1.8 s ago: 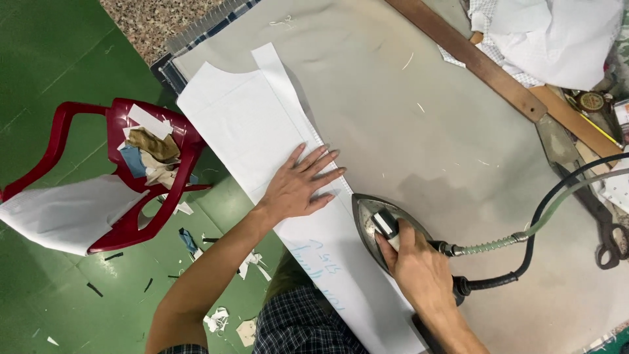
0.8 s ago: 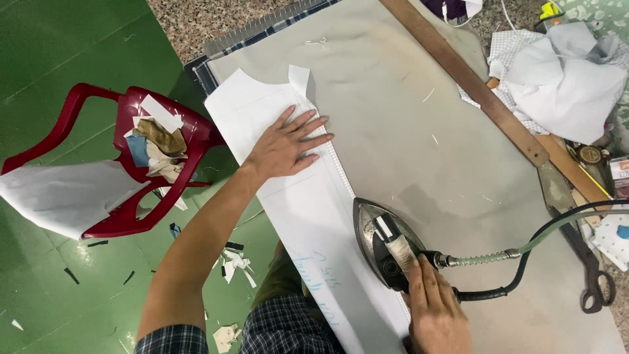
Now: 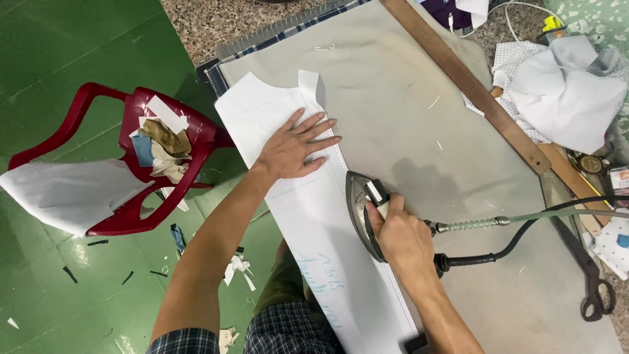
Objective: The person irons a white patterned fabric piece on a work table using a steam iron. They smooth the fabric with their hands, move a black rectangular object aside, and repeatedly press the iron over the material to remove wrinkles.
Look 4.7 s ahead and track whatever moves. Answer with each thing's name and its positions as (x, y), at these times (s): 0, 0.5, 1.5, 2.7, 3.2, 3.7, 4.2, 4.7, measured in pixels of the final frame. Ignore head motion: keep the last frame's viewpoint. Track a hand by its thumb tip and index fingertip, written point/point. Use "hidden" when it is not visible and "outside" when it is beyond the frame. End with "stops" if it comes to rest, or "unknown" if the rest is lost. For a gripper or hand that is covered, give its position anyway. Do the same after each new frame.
steam iron: (381, 216) (377, 210) (378, 203) (362, 173) (358, 158) (354, 150) (345, 126) (344, 126)
white fabric piece with blue writing: (314, 211) (312, 209) (305, 197) stops
left hand: (326, 160)/(340, 142) (321, 154)/(334, 131) (329, 144)/(347, 120) (306, 109)/(321, 86) (303, 108)/(315, 81) (303, 106)/(315, 80) stops
right hand: (367, 208)/(390, 209) (361, 199)/(387, 199) (357, 200)/(389, 185) (352, 172)/(373, 162) (344, 153)/(371, 150) (345, 148)/(368, 140) (329, 118)/(355, 117) (329, 122)/(355, 119)

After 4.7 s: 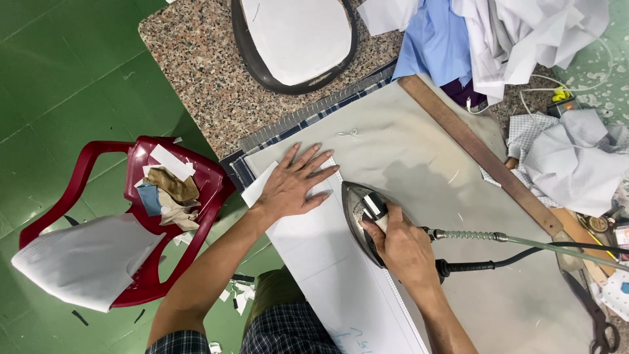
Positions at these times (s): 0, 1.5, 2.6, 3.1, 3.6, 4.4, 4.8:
steam iron: (378, 224) (363, 196) (357, 185) (350, 172) (346, 168) (427, 189) (441, 256)
black rectangular block: hidden hidden (408, 309) (383, 265) (382, 263) (339, 175) (344, 173)
left hand: (330, 195)/(339, 168) outside (416, 298)/(427, 299) (377, 275)/(402, 261) (374, 274)/(402, 260) (335, 182)/(361, 176) (326, 182)/(362, 172)
right hand: (365, 224)/(387, 212) (352, 184)/(375, 182) (340, 168)/(370, 167) (332, 154)/(361, 149) (327, 148)/(356, 145) (424, 169)/(450, 166) (435, 245)/(454, 245)

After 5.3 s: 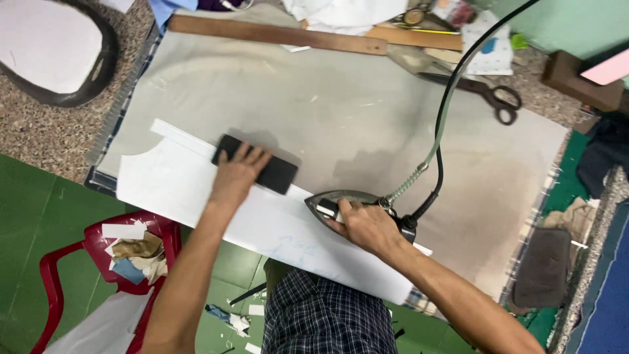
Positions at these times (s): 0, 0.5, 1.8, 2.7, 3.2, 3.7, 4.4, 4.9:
steam iron: (356, 214) (473, 281) (566, 289) stops
white fabric piece with blue writing: (265, 218) (265, 218) (265, 218) (286, 205) (286, 212) (325, 251) (406, 236) (420, 116)
black rectangular block: (255, 164) (379, 221) (373, 172) (239, 32) stops
left hand: (246, 182)/(268, 154) (371, 240)/(394, 211) (366, 185)/(382, 161) (237, 132)/(241, 119) (199, 170)/(196, 165) (251, 309)/(273, 297) (276, 160)/(279, 152) (107, 24)/(124, 9)
right hand: (330, 225)/(344, 207) (447, 284)/(460, 276) (485, 289)/(518, 280) (271, 242)/(288, 233) (224, 230)/(231, 225) (245, 272)/(249, 266) (622, 260)/(622, 239) outside

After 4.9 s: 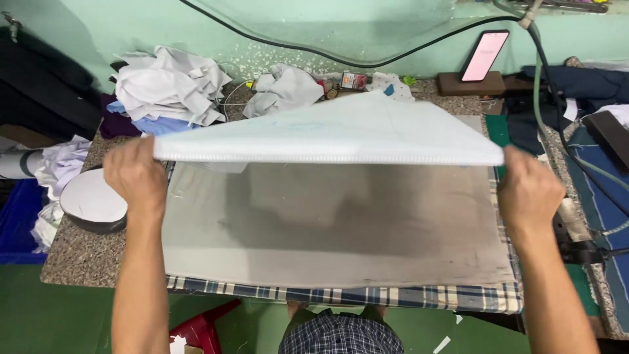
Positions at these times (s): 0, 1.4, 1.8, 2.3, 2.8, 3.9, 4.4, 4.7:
steam iron: (575, 236) (575, 236) (575, 236) (575, 236) (551, 225) (308, 223) (213, 175) (227, 180)
white fabric piece with blue writing: (334, 136) (326, 213) stops
left hand: (145, 144)/(152, 135) (255, 231)/(242, 211) (323, 231)/(319, 213) (266, 224)/(256, 210) (383, 237)/(371, 214) (241, 216)/(228, 202) (225, 212)/(210, 202) (227, 211)/(211, 201)
right hand: (522, 161)/(506, 152) (397, 240)/(400, 221) (332, 233)/(332, 218) (393, 227)/(395, 212) (560, 247)/(581, 228) (302, 226)/(306, 209) (204, 175)/(218, 165) (216, 174)/(233, 170)

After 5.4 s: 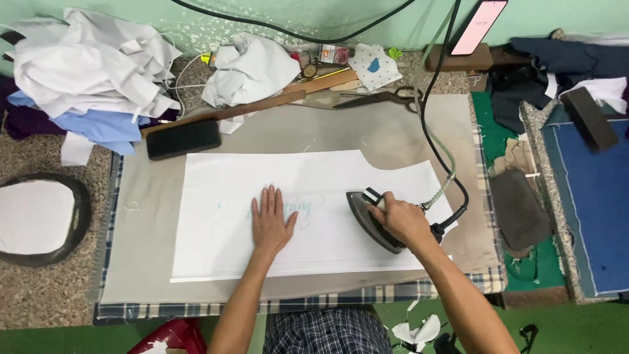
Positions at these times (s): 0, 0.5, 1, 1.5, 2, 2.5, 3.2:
steam iron: (385, 220) (435, 204) (429, 207) (357, 210) (251, 206) (240, 207) (160, 158)
black rectangular block: (184, 139) (184, 139) (184, 139) (184, 139) (181, 143) (176, 163) (188, 235)
left hand: (297, 212)/(279, 191) (299, 210)/(282, 190) (296, 212)/(279, 189) (242, 210)/(226, 192) (186, 160)/(164, 142) (183, 170)/(161, 146) (196, 239)/(181, 218)
right hand: (371, 209)/(386, 207) (434, 208)/(442, 186) (451, 218)/(446, 190) (351, 206)/(360, 192) (248, 217)/(251, 200) (240, 224)/(243, 203) (159, 168)/(173, 152)

